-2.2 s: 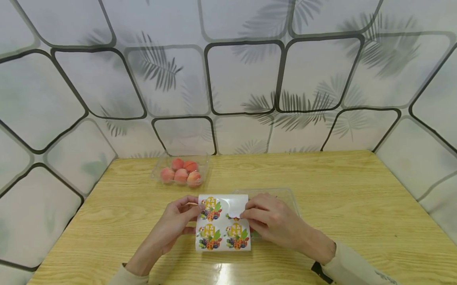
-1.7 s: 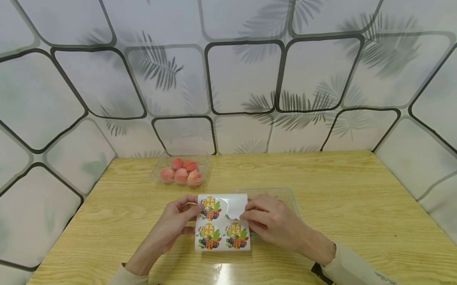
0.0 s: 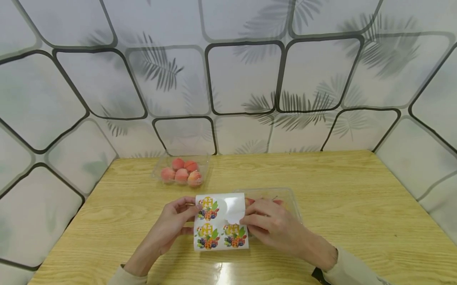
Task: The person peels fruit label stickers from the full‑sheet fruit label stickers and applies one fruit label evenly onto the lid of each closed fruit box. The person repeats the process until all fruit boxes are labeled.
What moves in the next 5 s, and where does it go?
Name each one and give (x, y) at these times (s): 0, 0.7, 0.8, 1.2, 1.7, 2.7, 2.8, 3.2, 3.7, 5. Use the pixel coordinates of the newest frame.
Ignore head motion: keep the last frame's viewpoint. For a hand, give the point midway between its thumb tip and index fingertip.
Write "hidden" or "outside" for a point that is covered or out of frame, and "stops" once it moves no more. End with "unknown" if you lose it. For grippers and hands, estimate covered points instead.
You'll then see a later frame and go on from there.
white sheet of fruit stickers: (221, 222) (220, 222) (220, 222) (219, 220) (215, 220) (161, 227) stops
colorful fruit label sticker: (233, 219) (232, 220) (232, 220) (232, 220) (235, 216) (257, 206) (259, 206) (265, 203) (273, 203) (262, 208)
clear box of strawberries: (272, 206) (272, 206) (272, 206) (272, 206) (272, 206) (272, 206) (272, 206) (272, 206) (272, 206) (260, 216)
left hand: (201, 204) (200, 204) (200, 204) (200, 203) (195, 204) (149, 216) (146, 217) (167, 204) (230, 208) (232, 207)
right hand: (244, 225) (243, 227) (243, 227) (243, 226) (245, 224) (266, 215) (268, 214) (272, 210) (278, 204) (267, 198)

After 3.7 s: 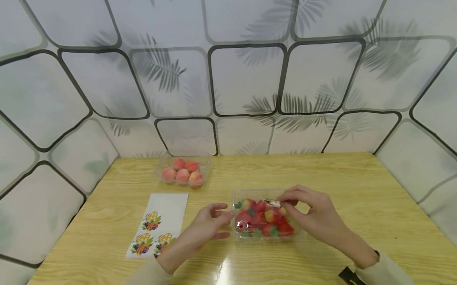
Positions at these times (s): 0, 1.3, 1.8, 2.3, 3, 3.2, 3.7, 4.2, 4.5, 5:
colorful fruit label sticker: (273, 203) (262, 208) (261, 209) (262, 209) (261, 209) stops
right hand: (279, 205) (268, 199) (266, 199) (267, 199) (266, 200) (265, 200) (264, 202) (264, 206) stops

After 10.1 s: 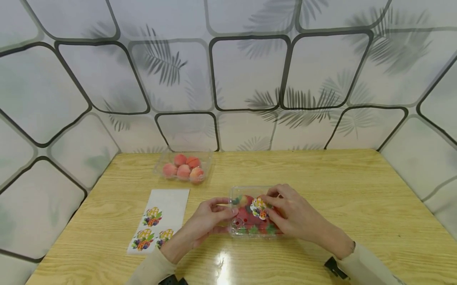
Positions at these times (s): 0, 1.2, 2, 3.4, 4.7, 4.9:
left hand: (234, 204) (246, 193) (251, 195) (253, 197) (226, 214) (220, 228)
right hand: (263, 204) (276, 193) (270, 193) (271, 194) (288, 198) (288, 198)

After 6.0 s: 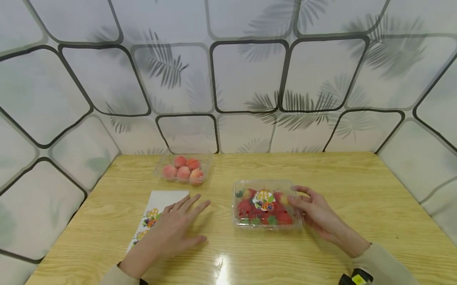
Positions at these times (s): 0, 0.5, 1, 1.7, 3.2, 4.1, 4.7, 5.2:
colorful fruit label sticker: (264, 199) (264, 189) (263, 178) (260, 166) (262, 157) stops
clear box of strawberries: (267, 205) (267, 195) (266, 184) (262, 173) (263, 166) stops
left hand: (209, 218) (199, 214) (190, 209) (179, 204) (165, 202) (145, 201) (133, 200) (128, 201)
right hand: (290, 191) (290, 182) (289, 172) (283, 162) (286, 153) (260, 153) (225, 165) (213, 164)

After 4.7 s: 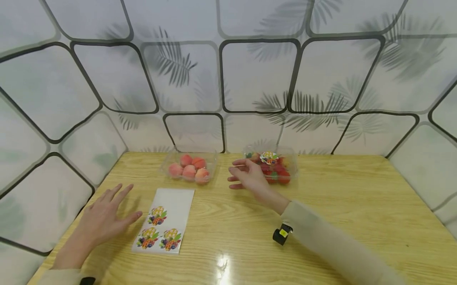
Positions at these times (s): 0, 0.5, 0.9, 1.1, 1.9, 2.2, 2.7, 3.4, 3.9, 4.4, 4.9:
clear box of peaches: (190, 168) (190, 168) (189, 167) (189, 167) (187, 169) (187, 170) (186, 171) (188, 174) (192, 179) (198, 187) (204, 192)
left hand: (139, 197) (134, 198) (133, 199) (133, 201) (131, 201) (130, 202) (132, 202) (139, 201) (143, 201) (148, 202) (155, 204)
right hand: (231, 165) (219, 163) (215, 156) (212, 158) (208, 165) (204, 167) (205, 167) (215, 171) (219, 176) (223, 182) (229, 185)

